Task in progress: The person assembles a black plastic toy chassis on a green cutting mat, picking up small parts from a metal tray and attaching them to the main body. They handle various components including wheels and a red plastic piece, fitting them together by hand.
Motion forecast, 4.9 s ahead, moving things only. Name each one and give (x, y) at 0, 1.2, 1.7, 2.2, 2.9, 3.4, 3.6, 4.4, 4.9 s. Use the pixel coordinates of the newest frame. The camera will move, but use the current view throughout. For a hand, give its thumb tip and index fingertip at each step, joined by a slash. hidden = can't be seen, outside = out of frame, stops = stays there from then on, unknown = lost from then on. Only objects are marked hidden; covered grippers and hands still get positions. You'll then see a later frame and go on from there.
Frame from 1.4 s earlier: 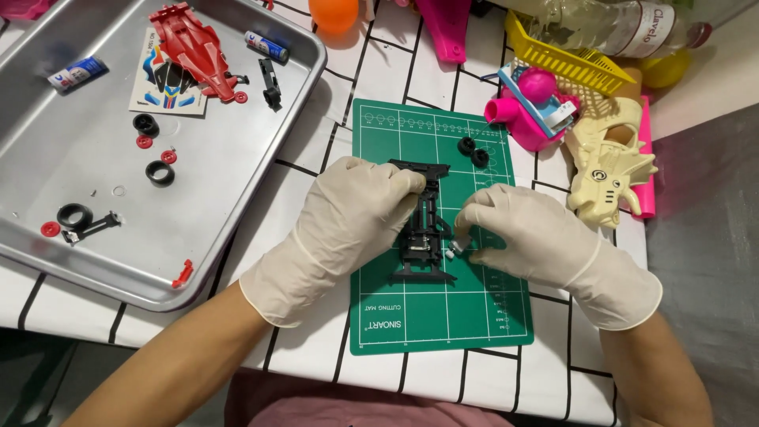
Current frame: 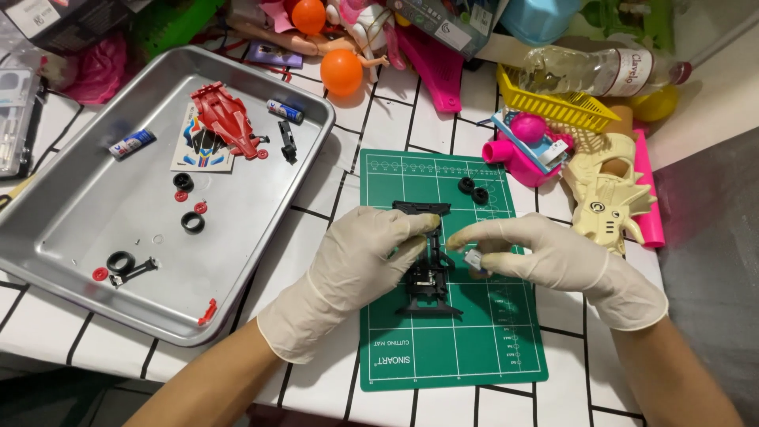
small silver and blue motor: (474, 260) (444, 234) (433, 246) (421, 273) (422, 280) (419, 280) (418, 281) hidden hidden
left hand: (422, 236)/(435, 221) (445, 248)/(447, 215) (413, 239)/(427, 217) (394, 248)/(411, 247) (418, 275)/(403, 206) (415, 273)/(405, 206) (414, 274)/(405, 207) (420, 279)/(406, 206) (424, 280)/(406, 206)
right hand: (483, 263)/(449, 243) (444, 249)/(448, 214) (440, 253)/(443, 243) (429, 283)/(432, 276) (428, 284)/(431, 280) (425, 281)/(425, 283) (424, 282)/(431, 284) (448, 263)/(432, 274) (458, 261)/(433, 285)

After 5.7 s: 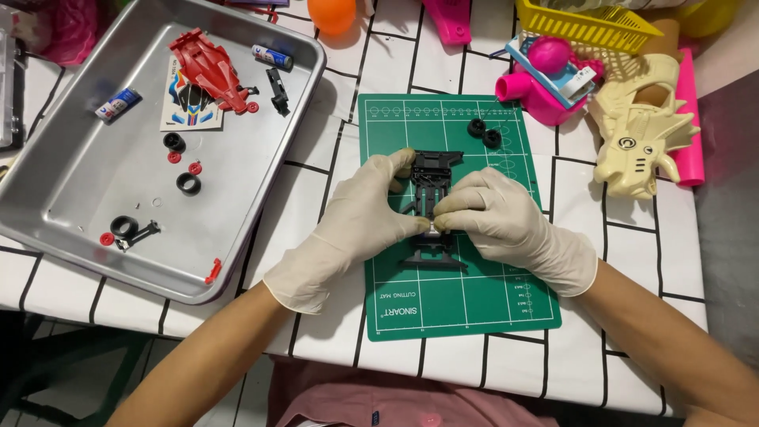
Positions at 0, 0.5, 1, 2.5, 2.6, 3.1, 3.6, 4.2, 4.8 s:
left hand: (427, 228)/(410, 155) (424, 229)/(410, 153) (401, 178)/(436, 138) (409, 202)/(449, 154) (408, 203)/(447, 155) (408, 204)/(452, 160) (409, 197)/(440, 139) (417, 184)/(440, 149) (423, 181)/(439, 166)
right hand: (453, 206)/(440, 229) (445, 208)/(440, 232) (474, 174)/(442, 187) (477, 176)/(440, 179) (476, 180)/(437, 187) (467, 174)/(443, 182) (472, 176)/(436, 179) (458, 178)/(458, 170) (461, 171)/(460, 171)

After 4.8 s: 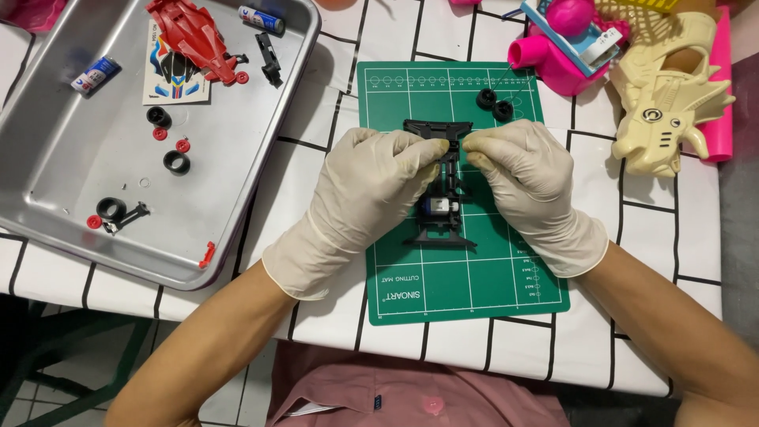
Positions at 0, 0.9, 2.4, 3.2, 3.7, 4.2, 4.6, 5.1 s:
black wheel with metal axle: (503, 110) (503, 110) (483, 213) (474, 218) (474, 215) (473, 215) (471, 215) (464, 215)
left hand: (428, 157)/(445, 141) (432, 153)/(440, 142) (456, 199)/(461, 200) (445, 187)/(463, 205) (461, 195)/(446, 220) (448, 193)/(455, 207) (447, 217)/(464, 210) (445, 226)/(456, 215)
right hand: (469, 146)/(468, 146) (531, 95)/(544, 60) (509, 211)/(495, 206) (504, 217)/(481, 202) (498, 215)/(482, 200) (495, 215)/(482, 202) (492, 214)/(481, 204) (484, 216)/(476, 208)

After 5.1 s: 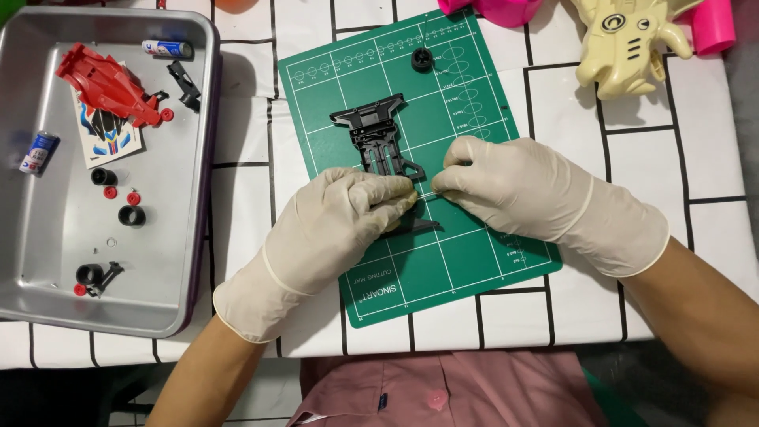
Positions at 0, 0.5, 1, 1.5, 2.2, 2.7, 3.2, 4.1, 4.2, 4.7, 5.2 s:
black plastic toy car chassis: (385, 166) (385, 164) (383, 164) (382, 165) (372, 165) (370, 167) (367, 169) (363, 165) stops
black wheel with metal axle: (428, 195) (426, 196) (426, 195) (424, 195) (406, 200) (403, 201) (401, 202) (397, 198) (399, 197) (394, 199) (397, 194)
left hand: (398, 218)/(409, 202) (393, 213)/(404, 193) (384, 211)/(404, 196) (392, 210)/(397, 193) (374, 213)/(388, 193) (361, 205)/(385, 194) (357, 198)/(383, 191) (352, 198)/(378, 188) (343, 196)/(380, 188) (346, 200)/(377, 190) (371, 204)/(381, 187)
right hand: (448, 191)/(439, 185) (445, 192)/(435, 187) (446, 192)/(435, 182) (442, 194)/(430, 187) (425, 190)/(419, 188) (429, 186)/(413, 196) (409, 196)/(407, 198) (406, 194)/(402, 194) (407, 194)/(402, 196) (399, 195)/(397, 196) (406, 189)/(398, 191)

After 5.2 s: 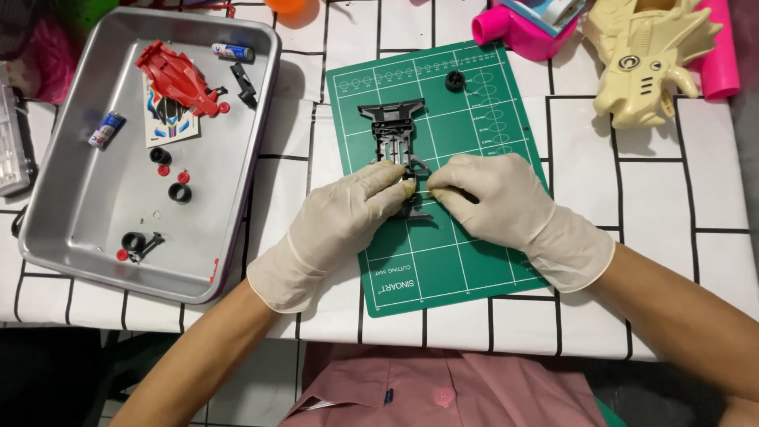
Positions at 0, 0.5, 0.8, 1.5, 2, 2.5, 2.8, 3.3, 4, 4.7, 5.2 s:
black wheel with metal axle: (425, 192) (418, 198) (414, 199) (410, 199) hidden hidden hidden hidden hidden hidden hidden
left hand: (400, 199)/(410, 184) (407, 202)/(406, 188) (402, 218)/(397, 182) (394, 199)/(400, 192) (394, 189)/(397, 194) (393, 190)/(393, 193) (388, 182)/(387, 188) (395, 187)/(398, 183) (405, 199)/(405, 190) (404, 192)/(406, 188) (407, 190)/(405, 188)
right hand: (433, 188)/(426, 189) (430, 193)/(426, 193) (425, 195)/(423, 198) (426, 193)/(415, 195) (424, 195)/(413, 195) (423, 192)/(414, 197) (419, 193)/(410, 193) (423, 185)/(414, 187) (428, 185)/(417, 176) (436, 177)/(429, 181) (431, 175)/(427, 183)

